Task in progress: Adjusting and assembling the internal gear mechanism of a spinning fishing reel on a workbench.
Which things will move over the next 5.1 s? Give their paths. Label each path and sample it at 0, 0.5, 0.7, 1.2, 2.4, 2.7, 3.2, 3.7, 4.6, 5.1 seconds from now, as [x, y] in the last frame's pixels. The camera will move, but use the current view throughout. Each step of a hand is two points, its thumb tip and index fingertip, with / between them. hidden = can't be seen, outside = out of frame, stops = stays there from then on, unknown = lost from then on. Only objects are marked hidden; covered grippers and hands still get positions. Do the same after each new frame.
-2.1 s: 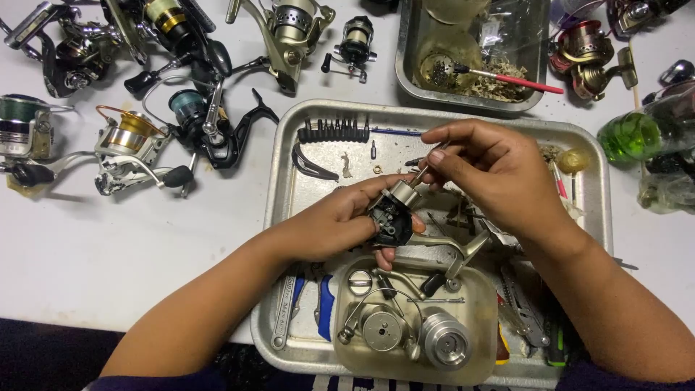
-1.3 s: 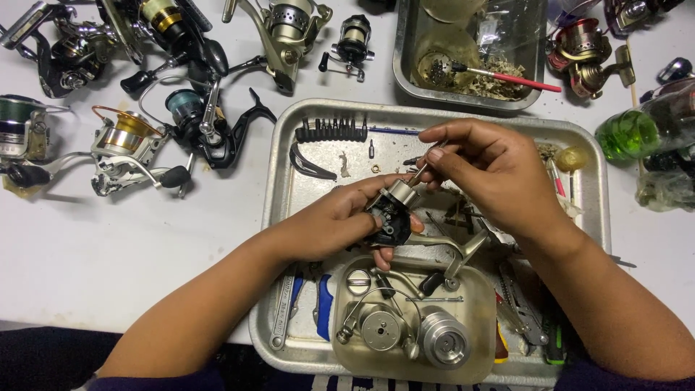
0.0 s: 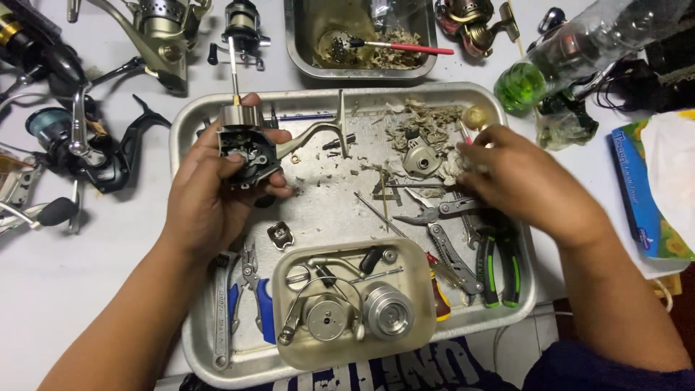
open spinning reel body with shaft: [248, 150] [239, 144] [235, 144] [230, 142] [232, 142] [234, 142] [238, 143] [260, 157] stops
left hand: [239, 159]/[251, 104] [233, 154]/[242, 96] [229, 152]/[237, 97] [223, 152]/[228, 95] [221, 147]/[223, 94] [224, 146]/[230, 96] [224, 146]/[234, 96] [243, 167]/[259, 104] [259, 173]/[256, 105] [256, 170]/[265, 105]
right hand: [463, 183]/[455, 148] [467, 168]/[459, 156] [461, 166]/[471, 167] [469, 167]/[473, 164] [372, 164]/[389, 164] [333, 168]/[335, 162] [334, 179]/[344, 170] [287, 177]/[287, 166] [268, 174]/[265, 162] [274, 178]/[263, 163]

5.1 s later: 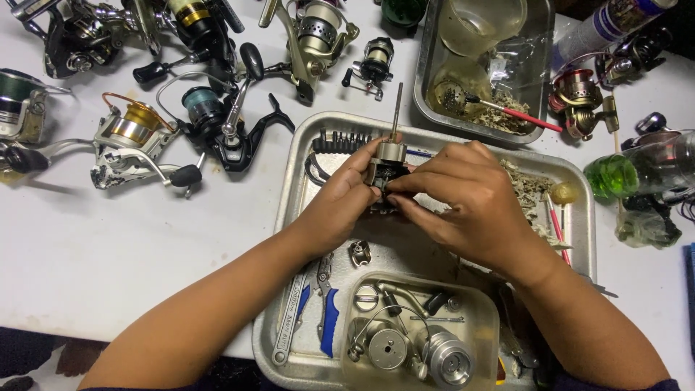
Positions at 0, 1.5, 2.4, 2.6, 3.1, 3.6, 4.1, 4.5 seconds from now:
open spinning reel body with shaft: [386, 176] [378, 169] [389, 173] [392, 174] [399, 173] stops
wooden toothpick: [465, 251] [465, 251] [496, 239] [455, 205] [426, 196] [429, 197] [434, 197] [432, 188]
left hand: [377, 190]/[400, 136] [369, 179]/[382, 128] [380, 193]/[388, 127] [383, 192]/[393, 126] [396, 195]/[397, 129] [395, 196]/[399, 129] stops
right hand: [395, 202]/[394, 187] [534, 224]/[519, 184] [510, 220]/[514, 221] [475, 206]/[483, 209] [446, 193]/[449, 195] [445, 192]/[453, 200] [457, 194]/[466, 205] [449, 181]/[456, 191]

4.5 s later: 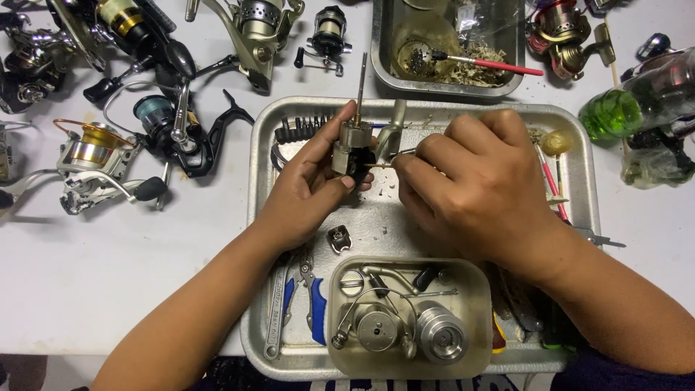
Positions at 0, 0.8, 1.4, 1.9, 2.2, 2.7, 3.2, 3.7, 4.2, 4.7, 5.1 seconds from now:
open spinning reel body with shaft: [354, 153] [354, 156] [355, 157] [354, 158] [356, 158] [345, 152] [395, 178] [395, 181] [351, 130] [305, 147] [302, 152]
wooden toothpick: [380, 165] [382, 168] [380, 171] [380, 173] [378, 171] [428, 180] [484, 201] [485, 201] [460, 212] hidden hidden
left hand: [350, 182]/[350, 105] [345, 185]/[357, 110] [346, 183]/[360, 112] [345, 184]/[361, 113] [343, 185]/[362, 115] [349, 173]/[346, 111] [378, 194]/[417, 143] [378, 176]/[441, 177] [351, 151]/[348, 68] [288, 150]/[295, 98] [286, 157]/[292, 106]
right hand: [400, 154]/[411, 163] [398, 167]/[405, 163] [395, 166]/[402, 165] [394, 161]/[399, 165] [397, 157]/[398, 166] [445, 177]/[460, 181] [488, 201]/[498, 192] [489, 199]/[497, 191] [468, 223]/[468, 209] [371, 189]/[381, 188] [373, 182]/[378, 188]

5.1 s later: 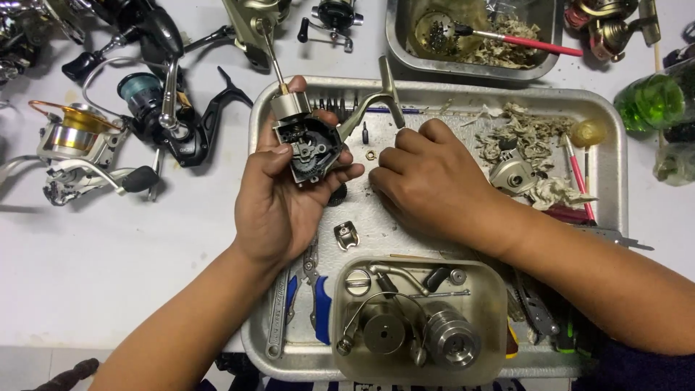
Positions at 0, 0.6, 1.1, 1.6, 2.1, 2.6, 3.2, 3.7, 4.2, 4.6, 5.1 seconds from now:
open spinning reel body with shaft: [308, 143] [326, 149] [345, 160] [344, 160] [342, 163] [343, 164] [343, 164] [339, 162] [340, 166] [331, 155] [331, 152]
left hand: [290, 149]/[297, 88] [305, 148]/[319, 97] [327, 162]/[339, 112] [342, 175]/[345, 108] [347, 183]/[347, 108] [349, 181]/[349, 111] [347, 183]/[352, 114] [346, 180]/[352, 115] [346, 180]/[352, 116] [341, 167]/[340, 118] [335, 170]/[339, 125]
right hand: [386, 174]/[391, 181] [405, 180]/[414, 177] [348, 179]/[353, 167] [352, 185]/[349, 178] [366, 188]/[347, 181] [371, 183]/[344, 175] [374, 180]/[342, 178] [371, 181]/[342, 176] [393, 177]/[367, 166] [523, 267]/[531, 266] [513, 288]/[536, 302]

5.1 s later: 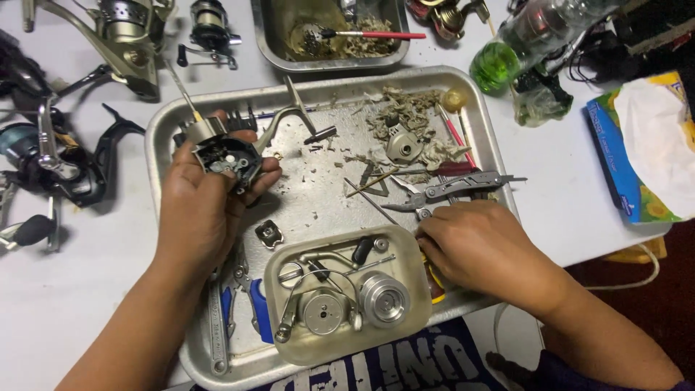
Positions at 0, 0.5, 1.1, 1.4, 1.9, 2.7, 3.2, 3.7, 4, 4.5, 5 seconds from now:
long thin screwdriver with red handle: [391, 220] [391, 220] [416, 195] [426, 150] [344, 182] [313, 196] [300, 206] [319, 190] [326, 187] [315, 191] [326, 185]
left hand: [233, 171]/[229, 132] [235, 170]/[209, 123] [230, 176]/[231, 142] [231, 172]/[224, 124] [237, 176]/[216, 111] [249, 188]/[204, 111] [239, 185]/[197, 108] [240, 184]/[197, 109] [239, 183]/[196, 111] [241, 185]/[204, 107] [239, 179]/[200, 109]
right hand: [423, 239]/[443, 245] [395, 239]/[429, 237] [430, 206]/[431, 209] [462, 162]/[457, 154] [381, 205]/[376, 181] [362, 225]/[348, 207] [351, 240]/[327, 199] [342, 204]/[351, 184] [350, 200]/[355, 178] [368, 212]/[346, 190] [366, 202]/[356, 169]

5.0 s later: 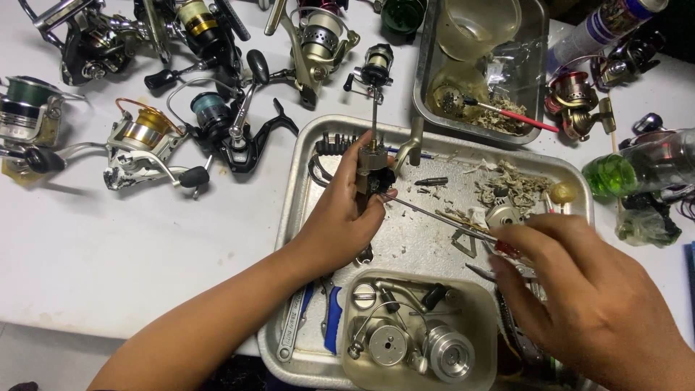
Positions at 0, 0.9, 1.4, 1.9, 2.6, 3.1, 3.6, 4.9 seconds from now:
open spinning reel body with shaft: [376, 176] [380, 179] [378, 177] [380, 178] [382, 179] [381, 179] [384, 182] [388, 186]
long thin screwdriver with red handle: [477, 235] [486, 241] [486, 242] [487, 237] [489, 238] [490, 239] [489, 248] [489, 252]
left hand: [387, 200]/[374, 133] [391, 204]/[383, 136] [386, 201]/[376, 137] [390, 202]/[379, 138] [390, 203]/[383, 141] [388, 201]/[380, 140] [392, 206]/[386, 142] [395, 211]/[390, 146]
right hand: [496, 260]/[504, 230] [497, 259]/[513, 241] [489, 271]/[508, 239] [506, 258]/[511, 238] [509, 260]/[515, 236] [491, 262]/[502, 227] [520, 285]/[507, 252] [489, 283]/[501, 248]

